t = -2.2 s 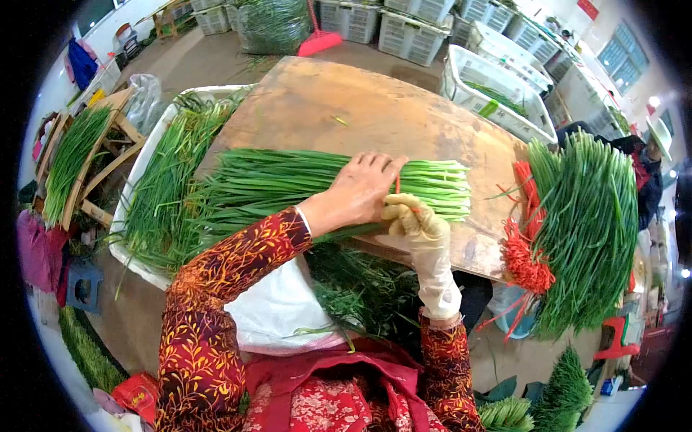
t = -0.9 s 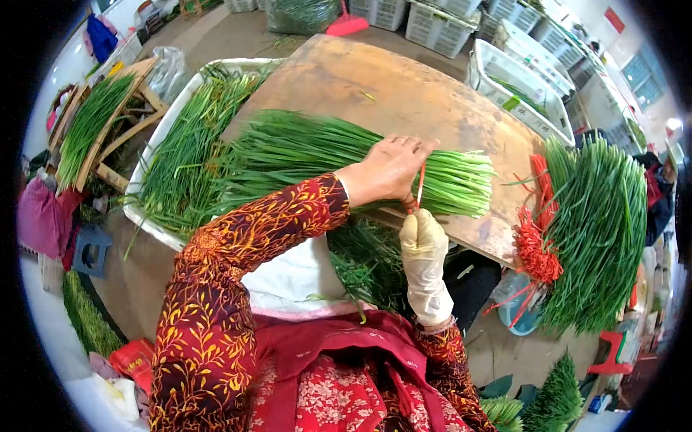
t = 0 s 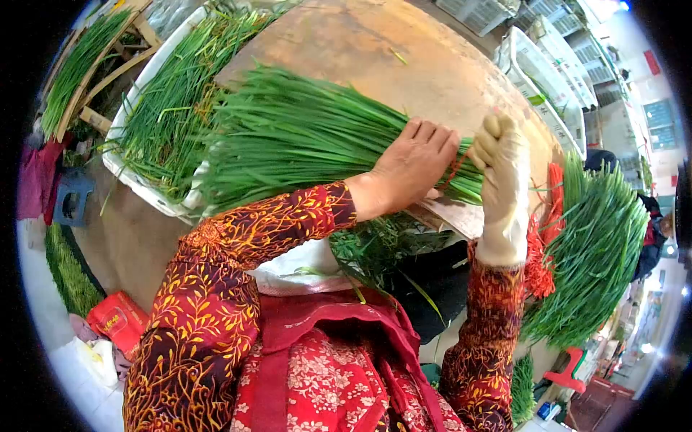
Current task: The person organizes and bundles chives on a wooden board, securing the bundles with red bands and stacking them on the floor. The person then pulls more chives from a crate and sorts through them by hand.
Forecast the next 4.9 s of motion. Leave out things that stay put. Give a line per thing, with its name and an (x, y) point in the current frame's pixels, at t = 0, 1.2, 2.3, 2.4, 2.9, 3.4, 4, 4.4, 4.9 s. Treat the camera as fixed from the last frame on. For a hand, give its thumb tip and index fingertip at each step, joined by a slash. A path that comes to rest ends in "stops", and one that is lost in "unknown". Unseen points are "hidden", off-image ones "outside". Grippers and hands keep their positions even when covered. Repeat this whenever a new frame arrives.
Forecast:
tied bundle of trimmed chives: (346, 146) (421, 33) (255, 129) (251, 132) (269, 141) (184, 144) (130, 289) (155, 348) (194, 379)
red tie band: (456, 167) (504, 113) (237, 151) (232, 155) (256, 140) (140, 145) (98, 332) (148, 392) (186, 426)
left hand: (432, 192)/(454, 136) (481, 122)/outside (227, 149)/(237, 101) (219, 154)/(226, 104) (224, 147)/(231, 123) (124, 176)/(142, 146) (145, 345)/(126, 304) (164, 370)/(152, 345) (199, 392)/(193, 384)
right hand: (502, 111)/(499, 140) (599, 186)/(570, 45) (185, 78)/(180, 39) (176, 73)/(177, 46) (208, 23)/(216, 18) (181, 169)/(178, 122) (135, 313)/(106, 273) (190, 348)/(148, 341) (211, 340)/(191, 349)

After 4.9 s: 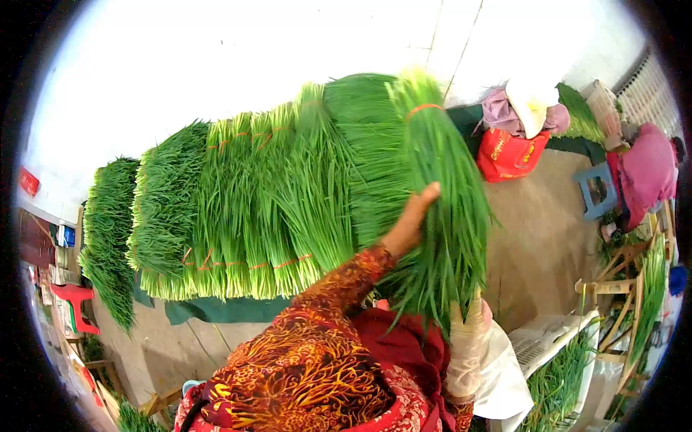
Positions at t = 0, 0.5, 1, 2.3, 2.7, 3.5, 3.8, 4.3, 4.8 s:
tied bundle of trimmed chives: (443, 200) (274, 136) (291, 146) (315, 151) hidden hidden hidden hidden hidden
red tie band: (424, 108) (258, 82) (288, 107) hidden hidden hidden hidden hidden hidden
bunch of loose untrimmed chives: hidden hidden hidden hidden hidden (539, 391) (539, 391) (542, 393) (554, 406)
left hand: (438, 203)/(440, 189) (274, 127)/(248, 116) (297, 150)/(276, 136) (318, 129)/(313, 116) (564, 315)/(576, 316) (511, 370)/(538, 367) (520, 371)/(537, 369) (552, 352)/(561, 357) (544, 399)/(568, 396)
right hand: (459, 306)/(479, 284) (476, 324)/(481, 313) (466, 327)/(468, 320) (475, 320)/(480, 311) (489, 396)/(498, 385) outside/(461, 424) outside/(457, 431) outside outside

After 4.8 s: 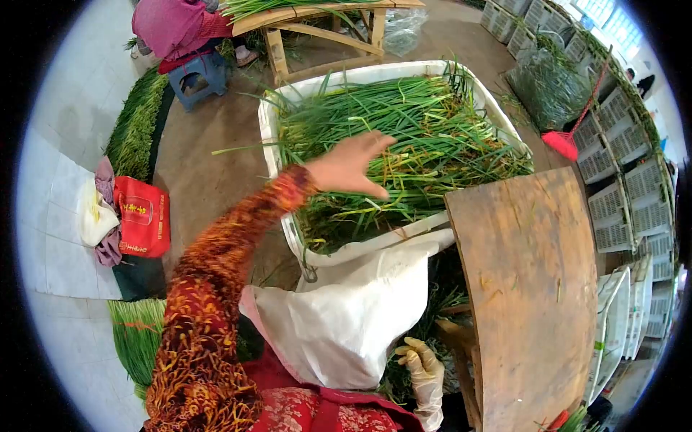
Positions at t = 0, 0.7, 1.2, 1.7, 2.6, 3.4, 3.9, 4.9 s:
bunch of loose untrimmed chives: (400, 173) (418, 158) (401, 136) (379, 152) (382, 186) (394, 116) (428, 88) (533, 303)
left hand: (379, 202)/(390, 145) (409, 191)/(427, 145) (391, 149)/(406, 105) (373, 171)/(368, 125) (389, 210)/(392, 160) (369, 103)/(355, 75) (380, 76)/(369, 40) (486, 295)/(544, 287)
right hand: (407, 352)/(406, 341) (391, 348)/(389, 339) (391, 348)/(389, 339) (383, 345)/(383, 335) (388, 348)/(387, 339) (382, 360)/(382, 349) (382, 370)/(381, 356) (510, 392)/(529, 378)

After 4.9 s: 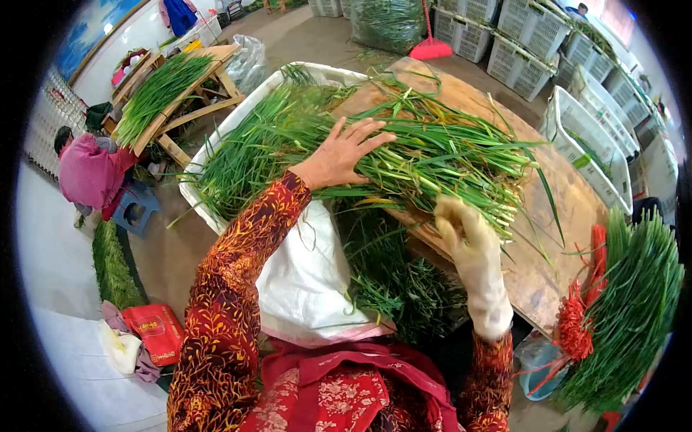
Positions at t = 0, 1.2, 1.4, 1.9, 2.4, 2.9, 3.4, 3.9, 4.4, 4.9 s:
bunch of loose untrimmed chives: (405, 157) (353, 155) (365, 154) (391, 149) (380, 165) (373, 173) (386, 210) (458, 93) (441, 161) (431, 148)
left hand: (364, 182)/(392, 138) (428, 196)/(431, 168) (428, 196)/(432, 169) (427, 201)/(432, 174) (389, 248)/(393, 232) (370, 193)/(387, 198) (403, 217)/(394, 202) (507, 139)/(479, 119) (391, 179)/(395, 167) (386, 152)/(388, 145)
right hand: (434, 227)/(440, 203) (407, 93)/(406, 91) (442, 68)/(440, 66) (513, 123)/(512, 116) (455, 105)/(457, 101) (408, 151)/(425, 139) (413, 225)/(425, 195) (503, 142)/(504, 113) (487, 165)/(497, 147) (482, 165)/(496, 146)

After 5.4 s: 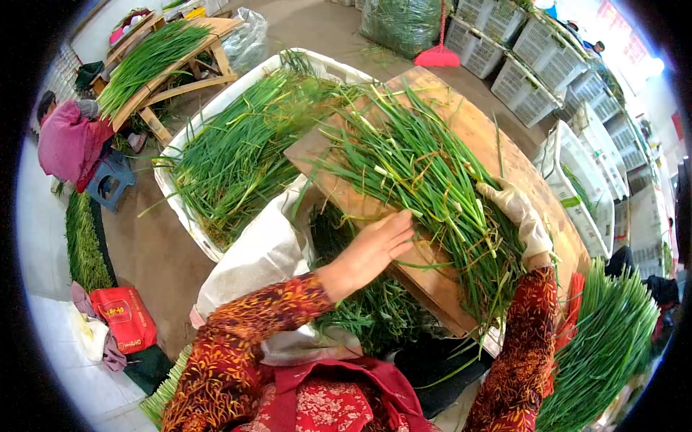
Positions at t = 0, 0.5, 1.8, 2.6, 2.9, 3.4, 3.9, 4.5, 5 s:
bunch of loose untrimmed chives: (438, 194) (467, 193) (578, 95) (536, 134) (523, 144) (531, 162) (504, 166) (505, 235) (570, 228)
left hand: (403, 218)/(408, 215) (470, 166)/(474, 165) (595, 89)/(567, 43) (648, 108)/(599, 45) (646, 103)/(609, 53) (640, 82)/(619, 57) unknown
right hand: (478, 187)/(488, 182) (483, 196)/(481, 184) (591, 135)/(566, 80) (586, 86)/(575, 62) (587, 92)/(576, 71) (572, 146)/(563, 131) (433, 266)/(440, 252) (411, 303)/(417, 294) (630, 323)/(637, 282)

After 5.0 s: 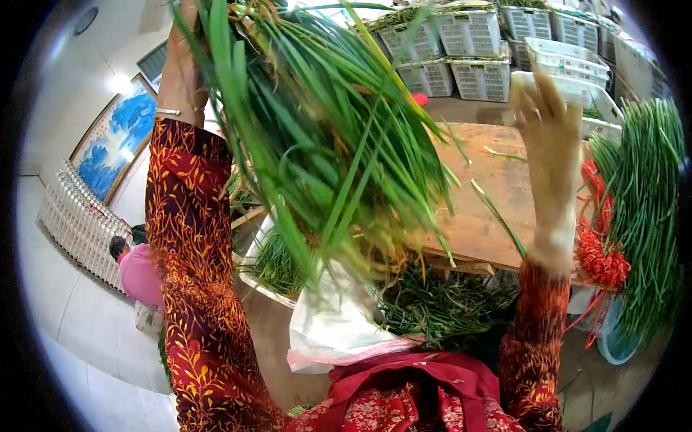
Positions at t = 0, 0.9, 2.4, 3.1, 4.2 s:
bunch of loose untrimmed chives: (319, 124) (347, 159) (316, 140) (307, 145) (243, 197)
left hand: outside (239, 10)/(252, 10) (205, 14)/(217, 19) (210, 38)/(231, 39) (139, 127)/(146, 120)
right hand: (568, 94)/(527, 71) (428, 241)/(411, 258) (398, 244)/(394, 233) (465, 237)/(443, 260) (529, 170)/(528, 167)

